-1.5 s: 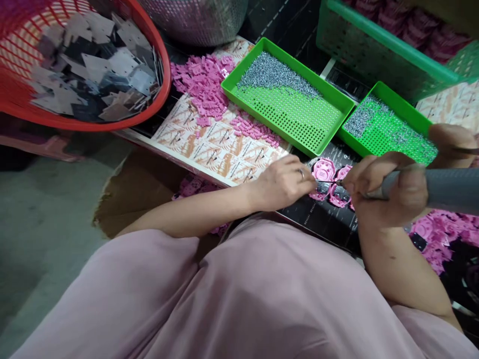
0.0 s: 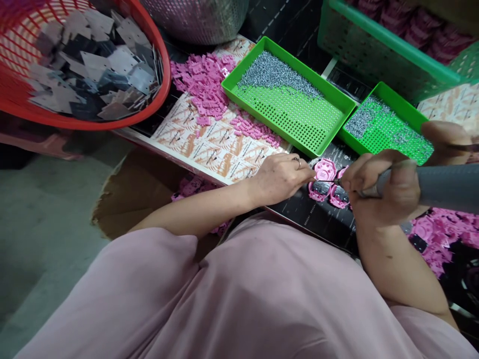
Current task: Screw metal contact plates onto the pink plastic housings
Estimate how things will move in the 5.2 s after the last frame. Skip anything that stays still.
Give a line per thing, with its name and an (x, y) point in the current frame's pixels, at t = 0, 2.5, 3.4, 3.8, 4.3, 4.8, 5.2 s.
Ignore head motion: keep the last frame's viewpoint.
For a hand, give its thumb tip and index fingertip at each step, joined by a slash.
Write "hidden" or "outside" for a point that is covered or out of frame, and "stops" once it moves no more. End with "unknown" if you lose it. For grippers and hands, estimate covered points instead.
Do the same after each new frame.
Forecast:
grey electric screwdriver: (438, 187) outside outside outside hidden hidden hidden
light green screw tray: (288, 96) (288, 96) (288, 96) (288, 96) (288, 96) (308, 67) (307, 64)
left hand: (315, 180)/(313, 179) (314, 110)/(310, 111) (321, 221)/(343, 207) (292, 216)/(313, 202) (285, 208)/(302, 185) (302, 136)/(299, 136) (324, 119)/(325, 122)
right hand: (400, 163)/(368, 193) outside (352, 231)/(362, 210) (328, 225)/(335, 205) (359, 177)/(363, 161) (335, 115)/(346, 116) (342, 106)/(350, 100)

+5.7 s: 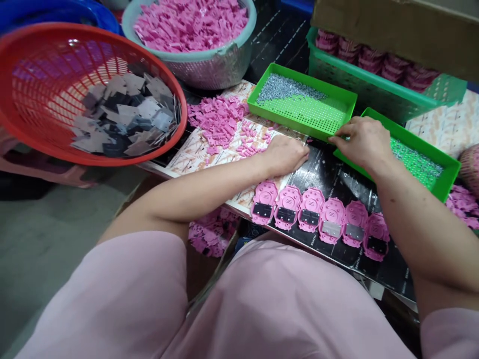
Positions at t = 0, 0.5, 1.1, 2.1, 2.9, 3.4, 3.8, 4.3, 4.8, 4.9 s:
bunch of small pink plastic pegs: (251, 146) (251, 146) (287, 149) (272, 145) stops
left hand: (308, 156)/(302, 155) (251, 168)/(255, 147) (288, 157)/(286, 132) (268, 231)/(272, 208) (267, 227)/(270, 205) (292, 240)/(301, 215) (288, 231)/(298, 214) (288, 229)/(298, 214) (297, 165)/(299, 163) (302, 141)/(302, 146)
right hand: (327, 138)/(334, 137) (307, 158)/(304, 148) (294, 154)/(296, 150) (261, 180)/(266, 180) (258, 119)/(274, 126) (281, 166)/(287, 164) (282, 185)/(287, 185) (286, 180)/(292, 176) (318, 146)/(320, 149) (318, 145)/(320, 149)

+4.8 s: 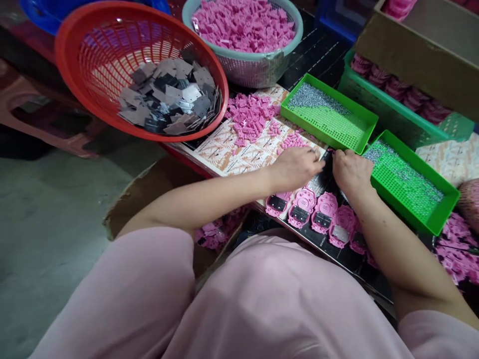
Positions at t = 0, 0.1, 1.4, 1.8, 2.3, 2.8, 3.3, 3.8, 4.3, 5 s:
left hand: (319, 169)/(318, 168) (324, 149)/(322, 154) (325, 221)/(324, 222) (325, 222)/(320, 222) (316, 216)/(318, 219) (336, 237)/(337, 236) (333, 235)/(333, 236) (331, 231)/(333, 232) (353, 244)/(354, 243) (345, 245)/(347, 244)
right hand: (337, 156)/(336, 159) (336, 155)/(336, 159) (323, 189)/(326, 192) (321, 190)/(324, 182) (309, 165)/(305, 165) (344, 203)/(341, 201) (334, 202)/(340, 193) (317, 160)/(312, 159) (334, 168)/(325, 160) (353, 206)/(351, 205)

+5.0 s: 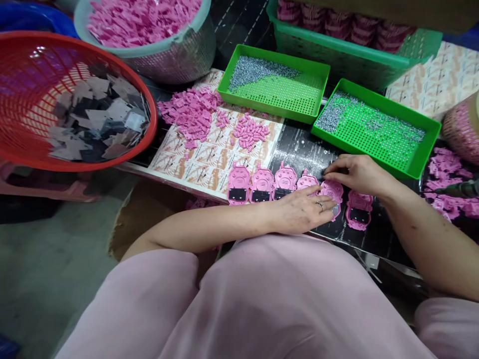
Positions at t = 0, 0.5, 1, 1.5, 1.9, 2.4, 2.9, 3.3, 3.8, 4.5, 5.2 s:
small pink plastic clip: hidden hidden hidden hidden hidden hidden hidden hidden hidden (385, 212) (353, 189)
left hand: (322, 217)/(327, 215) (327, 201)/(330, 203) (346, 205)/(366, 193) (356, 225)/(364, 214) (348, 218)/(361, 212) (349, 219)/(361, 212) (344, 218)/(358, 213) (346, 221)/(359, 215) (344, 230)/(357, 218) (342, 226)/(357, 218) (347, 224)/(357, 218)
right hand: (324, 175)/(324, 174) (342, 179)/(341, 176) (372, 201)/(363, 190) (353, 178)/(353, 180) (347, 178)/(349, 180) (398, 198)/(387, 193) (403, 222)/(418, 209) (394, 201)/(399, 186) (402, 216)/(409, 210) (387, 221)/(388, 216) (360, 194)/(353, 190)

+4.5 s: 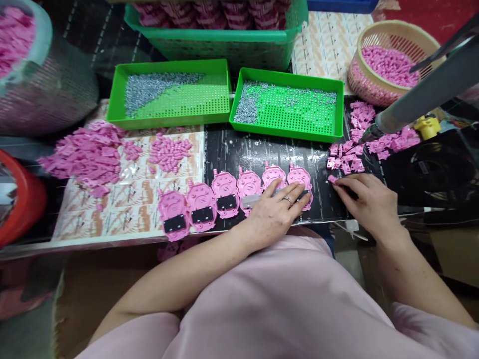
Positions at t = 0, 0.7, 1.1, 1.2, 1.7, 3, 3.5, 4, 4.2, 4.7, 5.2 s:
small pink plastic clip: (332, 179) (294, 170) (294, 172) (293, 172) hidden hidden hidden hidden hidden hidden hidden
small pink plastic clip: hidden hidden hidden hidden (347, 166) (266, 173) (266, 173) (269, 173) (270, 173) (267, 174) (266, 170)
left hand: (299, 210)/(309, 196) (299, 207)/(309, 196) (299, 208)/(309, 197) (300, 207)/(308, 196) (299, 208)/(308, 197) (274, 209)/(283, 196) (273, 208)/(281, 197) (276, 206)/(281, 197) (276, 206)/(283, 195) (274, 206)/(282, 195) (271, 205)/(282, 196)
right hand: (336, 187)/(336, 181) (300, 172)/(296, 172) (298, 180)/(296, 173) (298, 179)/(296, 173) (341, 167)/(342, 154) (282, 180)/(269, 174) (273, 183)/(270, 174) (273, 180)/(273, 174) (277, 180)/(273, 172) (273, 180)/(271, 173) (274, 172)/(270, 168)

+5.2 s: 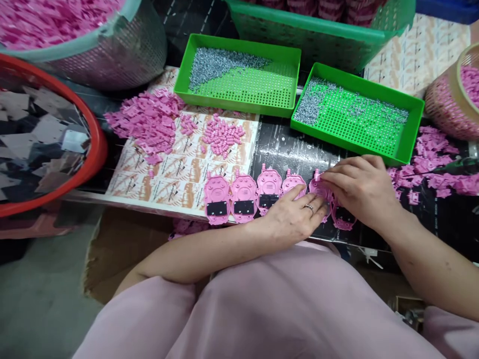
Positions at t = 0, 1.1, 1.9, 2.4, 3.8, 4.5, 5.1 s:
small pink plastic clip: hidden hidden (372, 179) (292, 178) (295, 178) (295, 178) hidden
small pink plastic clip: hidden hidden hidden hidden hidden (378, 181) (268, 176)
left hand: (319, 215)/(327, 207) (317, 213)/(327, 205) (294, 221)/(299, 206) (290, 216)/(299, 205) (274, 218)/(283, 203) stops
right hand: (326, 182)/(322, 176) (348, 187)/(345, 179) (367, 185)/(368, 177) (297, 185)/(295, 182) (384, 192)/(392, 186) (380, 185)/(386, 181) (275, 180)/(273, 177)

